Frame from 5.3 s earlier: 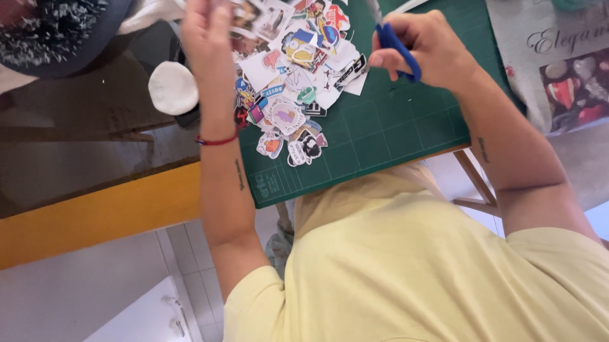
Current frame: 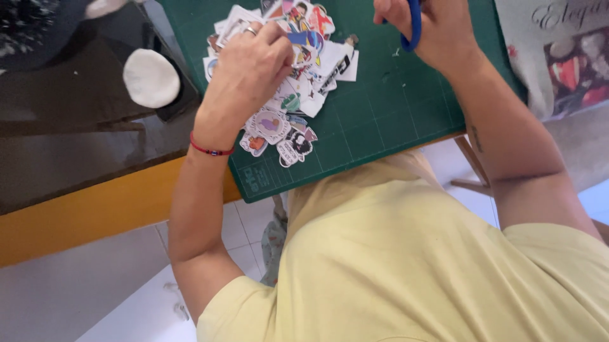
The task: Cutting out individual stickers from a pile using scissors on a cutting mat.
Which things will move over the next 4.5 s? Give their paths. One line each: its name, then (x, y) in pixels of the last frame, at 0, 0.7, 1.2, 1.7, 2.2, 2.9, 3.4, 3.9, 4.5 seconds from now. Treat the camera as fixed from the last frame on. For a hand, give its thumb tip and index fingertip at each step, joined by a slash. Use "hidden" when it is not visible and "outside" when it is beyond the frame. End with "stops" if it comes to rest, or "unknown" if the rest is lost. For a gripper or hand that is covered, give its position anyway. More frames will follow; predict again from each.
blue-handled scissors: hidden hidden hidden (357, 43) (341, 67) (335, 55) (333, 26) (334, 34) (333, 33)
blue and yellow Homer Simpson sticker: (303, 49) (303, 49) (293, 48) hidden hidden hidden (290, 5) (291, 11) (292, 11)
left hand: (289, 59)/(281, 62) (390, 48)/(416, 19) (286, 60)/(284, 8) unknown

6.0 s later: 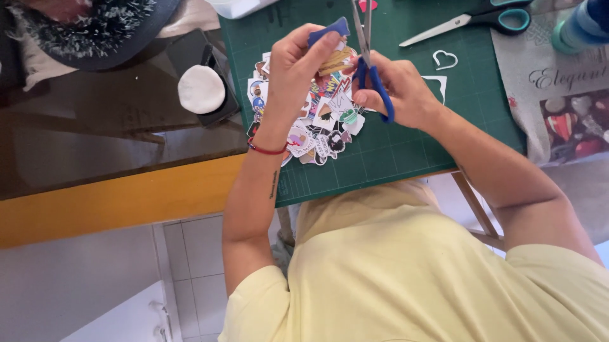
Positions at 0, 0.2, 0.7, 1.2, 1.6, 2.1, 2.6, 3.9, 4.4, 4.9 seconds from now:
blue and yellow Homer Simpson sticker: (332, 47) (333, 47) (338, 50) (338, 50) (341, 51) (343, 51) (335, 50) (347, 58) (348, 56) (337, 54)
left hand: (337, 39)/(340, 49) (336, 37)/(336, 52) (342, 42)/(341, 52) (343, 42)/(342, 55) (343, 44)/(343, 54) (345, 43)/(346, 54) (339, 41)/(340, 55) (348, 47)/(350, 61) (352, 48)/(352, 60) (341, 45)/(341, 57)
right hand: (354, 97)/(359, 83) (351, 104)/(355, 86) (350, 104)/(358, 91) (351, 104)/(356, 89) (352, 103)/(358, 89) (353, 100)/(355, 88) (352, 104)/(354, 92) (361, 102)/(347, 90) (361, 101)/(352, 92) (357, 99)/(358, 93)

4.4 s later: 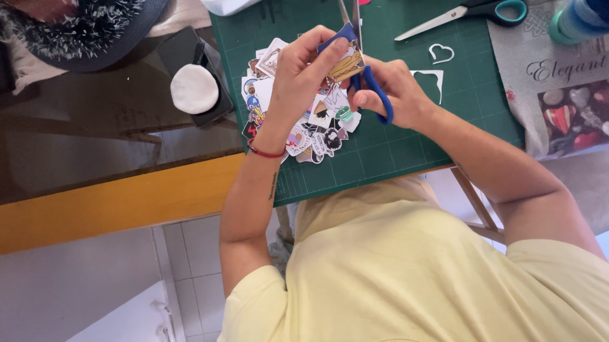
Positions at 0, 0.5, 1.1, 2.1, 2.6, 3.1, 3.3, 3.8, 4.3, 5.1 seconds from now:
blue-handled scissors: (364, 68) (361, 65) (362, 65) (363, 65) (358, 68) (357, 69) (354, 72) stops
blue and yellow Homer Simpson sticker: (342, 52) (330, 50) (334, 51) (333, 49) (313, 38) (313, 40) (306, 33) (303, 28) (304, 26) (317, 33)
left hand: (345, 44)/(346, 56) (334, 41)/(334, 53) (338, 43)/(341, 54) (338, 43)/(337, 55) (319, 32)/(317, 39) (320, 33)/(317, 39) (316, 30)/(310, 29) (306, 29)/(296, 11) (304, 22)/(306, 39) (322, 36)/(318, 53)
right hand: (355, 98)/(347, 88) (352, 96)/(352, 89) (355, 97)/(350, 88) (355, 96)/(354, 89) (349, 103)/(355, 94) (349, 103)/(352, 94) (349, 105)/(355, 97) (347, 109)/(355, 101) (347, 110)/(355, 102) (347, 108)/(350, 99)

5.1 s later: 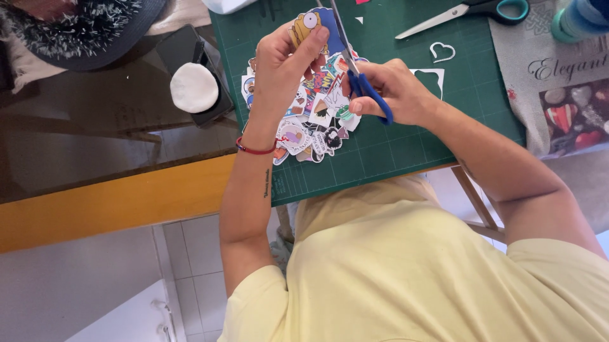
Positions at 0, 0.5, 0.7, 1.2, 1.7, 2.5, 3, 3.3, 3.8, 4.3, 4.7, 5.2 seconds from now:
blue-handled scissors: (355, 72) (356, 70) (359, 69) (358, 68) (360, 68) (358, 68) (364, 63) (364, 64) (359, 66) (354, 74) (354, 73) (364, 67)
blue and yellow Homer Simpson sticker: (318, 31) (325, 36) (327, 36) (327, 36) (332, 39) (316, 29) (335, 38) (333, 38) (320, 31) (313, 27) (320, 31) (332, 37)
left hand: (323, 34)/(319, 52) (332, 35)/(322, 60) (334, 37)/(328, 58) (335, 38)/(329, 56) (340, 42)/(331, 62) (323, 32)/(323, 46) (338, 41)/(338, 53) (336, 41)/(337, 49) (324, 32)/(326, 41) (311, 26)/(316, 32) (320, 30)/(324, 34) (333, 38)/(334, 49)
right hand: (348, 107)/(351, 98) (348, 103)/(348, 91) (350, 103)/(351, 93) (347, 103)/(353, 94) (349, 100)/(353, 94) (346, 102)/(353, 94) (355, 95)/(346, 83) (353, 96)/(349, 84) (350, 100)/(355, 92) (347, 108)/(353, 99) (347, 109)/(347, 97) (358, 96)/(346, 89)

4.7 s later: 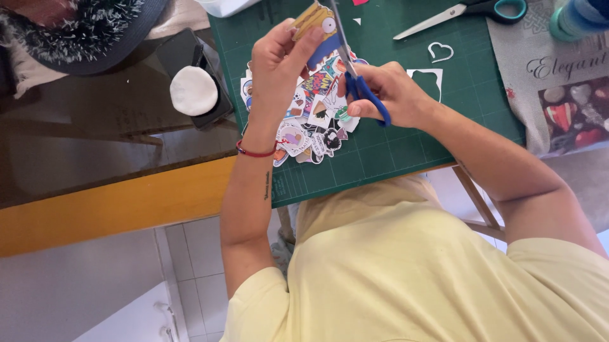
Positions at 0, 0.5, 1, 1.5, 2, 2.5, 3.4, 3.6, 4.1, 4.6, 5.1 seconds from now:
blue-handled scissors: (352, 74) (362, 68) (361, 65) (354, 72) (363, 68) (364, 66) (355, 73) stops
blue and yellow Homer Simpson sticker: (317, 33) (330, 39) (325, 35) (312, 30) (334, 39) (330, 39) (314, 31) (313, 31) (331, 42) (326, 40) (319, 37)
left hand: (317, 32)/(322, 36) (330, 39)/(331, 51) (326, 35)/(325, 45) (310, 30)/(317, 26) (333, 39)/(333, 53) (331, 39)/(331, 50) (311, 29)/(319, 34) (313, 29)/(320, 37) (331, 39)/(337, 45) (326, 38)/(331, 38) (320, 35)/(326, 37)
right hand: (346, 110)/(346, 98) (356, 97)/(344, 90) (353, 97)/(351, 93) (348, 105)/(354, 99) (360, 102)/(346, 91) (356, 99)/(353, 92) (349, 107)/(354, 100) (349, 108)/(353, 100) (360, 105)/(346, 91) (354, 101)/(352, 94) (352, 105)/(357, 97)

